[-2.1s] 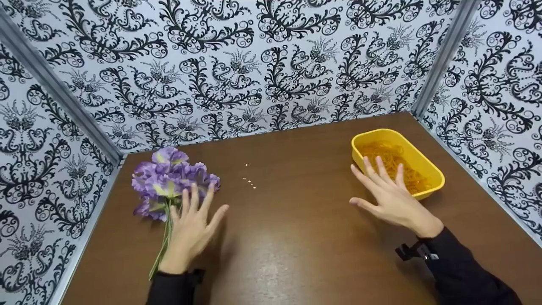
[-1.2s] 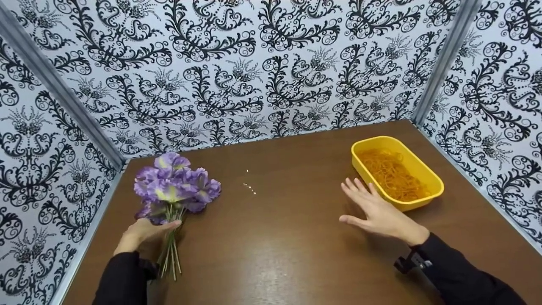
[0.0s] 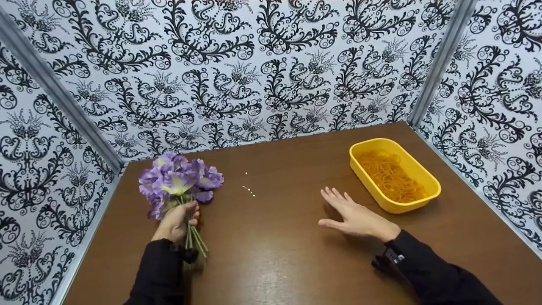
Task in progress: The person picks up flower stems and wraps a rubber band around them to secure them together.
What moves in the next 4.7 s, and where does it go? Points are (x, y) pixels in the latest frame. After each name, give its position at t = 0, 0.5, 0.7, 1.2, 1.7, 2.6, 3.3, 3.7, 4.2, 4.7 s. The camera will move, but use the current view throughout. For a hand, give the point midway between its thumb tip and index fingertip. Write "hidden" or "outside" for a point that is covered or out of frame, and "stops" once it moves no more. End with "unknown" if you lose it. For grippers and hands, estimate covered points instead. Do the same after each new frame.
bunch of purple flowers: (177, 187) (184, 181) (194, 179) (219, 178) (238, 178) (235, 190) (227, 192) (221, 190) stops
left hand: (199, 205) (212, 190) (219, 190) (243, 191) (265, 192) (267, 199) (259, 197) (253, 195) stops
right hand: (323, 209) (315, 210) (311, 211) (301, 214) (288, 226) stops

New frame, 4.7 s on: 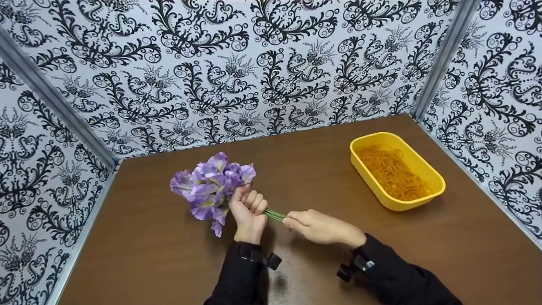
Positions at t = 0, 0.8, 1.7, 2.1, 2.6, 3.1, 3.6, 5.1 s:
yellow rubber band: hidden hidden hidden hidden hidden (402, 170) (401, 168) (326, 221)
right hand: (290, 226) (319, 197) (387, 185) (385, 188) (387, 184) (401, 165) (402, 164) (328, 221)

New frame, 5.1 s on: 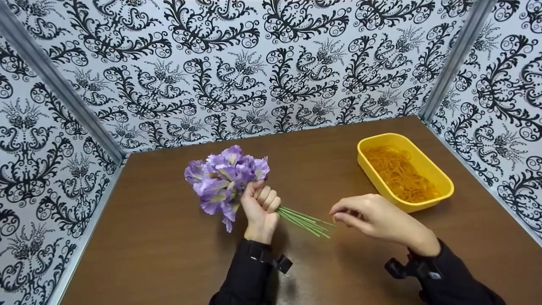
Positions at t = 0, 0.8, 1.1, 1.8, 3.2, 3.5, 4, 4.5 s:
bunch of purple flowers: (226, 184) (229, 184) (233, 184) (242, 185) (213, 190) (215, 188) (228, 183) (248, 176)
yellow rubber band: (334, 220) (329, 220) (323, 224) (313, 222) (290, 236) (294, 235) (318, 220) (330, 201)
right hand: (336, 220) (331, 219) (324, 222) (318, 221) (301, 270) (308, 261) (337, 224) (358, 180)

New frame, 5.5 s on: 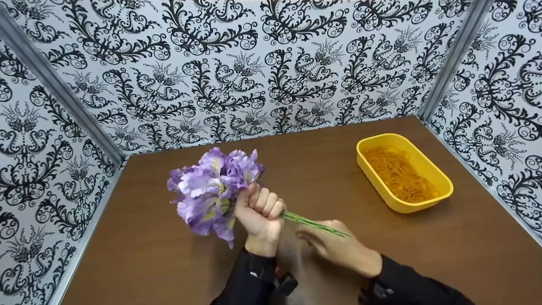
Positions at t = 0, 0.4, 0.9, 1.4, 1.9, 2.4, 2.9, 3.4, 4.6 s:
bunch of purple flowers: (216, 195) (204, 194) (209, 191) (214, 189) (234, 187) (230, 190) (218, 193) (212, 191) (237, 188)
yellow rubber band: (298, 232) (290, 231) (298, 231) (314, 217) (322, 215) (306, 224) (296, 224) (296, 233) (321, 222)
left hand: (254, 200) (246, 199) (252, 198) (256, 198) (271, 202) (265, 200) (254, 198) (251, 196) (273, 201)
right hand: (299, 239) (296, 260) (311, 250) (335, 222) (334, 204) (309, 222) (296, 252) (302, 259) (325, 209)

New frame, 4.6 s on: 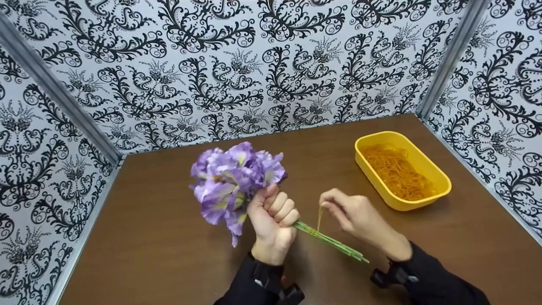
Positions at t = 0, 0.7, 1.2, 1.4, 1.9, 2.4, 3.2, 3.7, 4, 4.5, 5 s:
bunch of purple flowers: (235, 187) (215, 192) (209, 190) (209, 189) (214, 188) (224, 184) (229, 185) (228, 184) (240, 183) (242, 186) (232, 186)
yellow rubber band: (319, 221) (298, 225) (298, 227) (300, 222) (307, 220) (316, 230) (314, 228) (316, 231) (316, 234) (316, 234) (311, 227)
left hand: (271, 200) (252, 197) (246, 195) (245, 194) (247, 194) (257, 194) (263, 195) (262, 195) (273, 198) (277, 199) (268, 196)
right hand: (324, 208) (295, 250) (307, 251) (320, 242) (335, 232) (338, 238) (327, 230) (336, 236) (329, 237) (326, 236) (323, 235)

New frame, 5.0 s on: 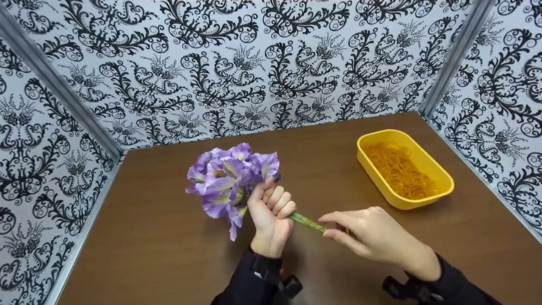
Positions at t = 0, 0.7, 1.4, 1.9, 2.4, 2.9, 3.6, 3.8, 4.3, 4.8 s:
bunch of purple flowers: (234, 183) (233, 182) (271, 169) (279, 165) (280, 163) (293, 152) (297, 164) stops
yellow rubber band: (313, 225) (307, 224) (304, 240) (303, 241) (302, 240) (309, 222) stops
left hand: (270, 193) (270, 192) (294, 192) (299, 192) (304, 190) (312, 190) (311, 207) (310, 210) stops
right hand: (324, 233) (317, 236) (310, 256) (307, 255) (307, 253) (311, 235) (312, 235) (312, 236) (310, 235) (307, 230)

